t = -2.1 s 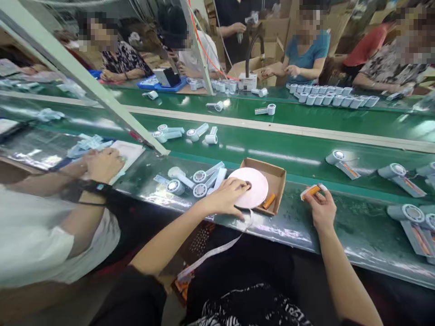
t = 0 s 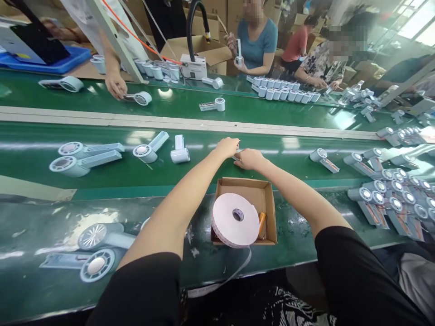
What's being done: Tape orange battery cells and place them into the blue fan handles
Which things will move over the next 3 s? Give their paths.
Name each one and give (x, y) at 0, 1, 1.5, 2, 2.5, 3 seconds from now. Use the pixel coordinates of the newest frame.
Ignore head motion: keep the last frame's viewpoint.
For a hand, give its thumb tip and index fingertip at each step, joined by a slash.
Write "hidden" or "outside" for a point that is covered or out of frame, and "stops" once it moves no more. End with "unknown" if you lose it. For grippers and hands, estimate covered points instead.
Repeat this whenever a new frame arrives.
white tape roll: (235, 219) (203, 230) (202, 225) (206, 227) (216, 227) (219, 222)
orange battery cell: hidden (259, 221) (267, 195) (264, 218) (282, 227) (299, 195)
light blue fan housing: (232, 154) (268, 172) stops
left hand: (236, 149)/(237, 148) (213, 259)/(209, 236) (206, 254)/(211, 236) (211, 251)/(215, 234) (233, 248)/(228, 236) (219, 174)/(215, 166)
right hand: (236, 163)/(237, 159) (256, 221)/(253, 222) (273, 192)/(263, 191) (255, 216)/(254, 217) (271, 222)/(272, 203) (293, 196)/(299, 179)

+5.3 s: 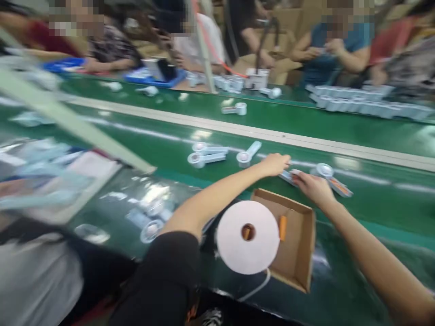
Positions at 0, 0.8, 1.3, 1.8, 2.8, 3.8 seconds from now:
white tape roll: (248, 236) (246, 232) (232, 221) (235, 215) (233, 209) (255, 227)
orange battery cell: (283, 227) (285, 227) (292, 236) (285, 245) (329, 270) (396, 238)
light blue fan housing: (286, 174) (313, 193) stops
light blue fan housing: (247, 154) (247, 154) (247, 154) (247, 154) (247, 154) (285, 173)
left hand: (273, 167)/(270, 162) (233, 270)/(249, 234) (224, 248)/(240, 241) (230, 243)/(252, 237) (256, 257)/(264, 245) (285, 181)/(282, 174)

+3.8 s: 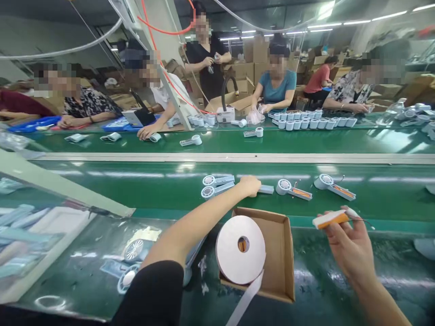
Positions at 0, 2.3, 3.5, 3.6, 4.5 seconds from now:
white tape roll: (241, 248) hidden (216, 238) (211, 237) (259, 253)
orange battery cell: (332, 219) (298, 204) stops
orange battery cell: hidden (253, 261) (267, 255) (276, 247) (314, 230)
light blue fan housing: (258, 188) (289, 200) stops
light blue fan housing: (215, 190) (215, 190) (215, 190) (215, 190) (254, 187)
right hand: (328, 219)/(337, 209) (250, 253)/(251, 245) (256, 266)/(261, 254) (266, 259)/(269, 241) (310, 228)/(311, 210)

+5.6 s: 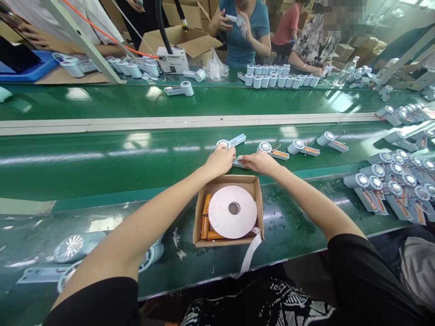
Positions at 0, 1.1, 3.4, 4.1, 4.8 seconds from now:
white tape roll: (232, 211) (229, 198) (145, 242) (177, 232) (200, 201)
orange battery cell: (242, 160) (294, 155) stops
orange battery cell: hidden hidden (217, 217) (223, 232) (331, 174)
light blue fan housing: (230, 161) (279, 157) stops
left hand: (232, 157)/(233, 157) (229, 225)/(224, 201) (174, 276)/(149, 260) (180, 264)/(182, 252) (211, 239)/(212, 214)

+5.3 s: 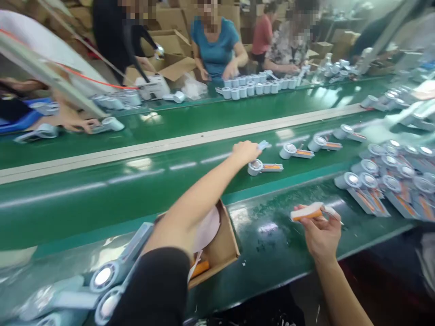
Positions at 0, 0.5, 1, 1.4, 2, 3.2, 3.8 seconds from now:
white tape roll: (207, 226) (207, 226) (207, 226) (207, 226) (207, 226) (197, 218) (195, 218)
orange battery cell: (308, 214) (280, 183) (233, 160) (238, 162) (241, 163) (248, 161) (249, 161)
light blue fan housing: (255, 149) (227, 162) (232, 168) (234, 166) (235, 164) (242, 157) (246, 160)
left hand: (259, 154)/(253, 151) (211, 172)/(207, 167) (218, 171)/(220, 171) (224, 164)/(227, 165) (231, 157)/(234, 159) (174, 252)/(193, 234) (240, 165)/(243, 162)
right hand: (304, 218)/(322, 212) (273, 186)/(284, 176) (231, 165)/(239, 162) (239, 167)/(239, 165) (243, 166)/(243, 166) (246, 164)/(246, 164) (249, 157)/(247, 160)

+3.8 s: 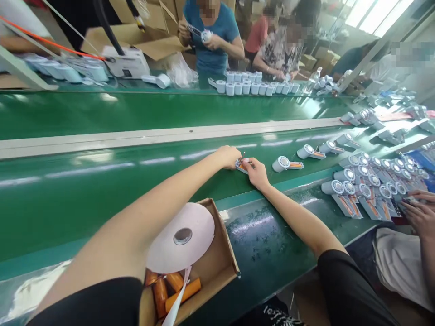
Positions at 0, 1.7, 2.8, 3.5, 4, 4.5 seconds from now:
white tape roll: (181, 237) (181, 237) (184, 235) (155, 243) hidden hidden
shallow cardboard box: (190, 263) (190, 263) (190, 263) (184, 257) (165, 284) (165, 284)
orange battery cell: (243, 166) (265, 168) (268, 173) (274, 199) stops
orange battery cell: hidden hidden hidden hidden (153, 300) (162, 262)
light blue fan housing: (239, 164) (257, 166) (259, 166) (264, 188) stops
right hand: (244, 162)/(240, 164) (263, 167)/(261, 163) (263, 174)/(262, 166) (214, 265)/(215, 257) outside (159, 272)/(156, 247)

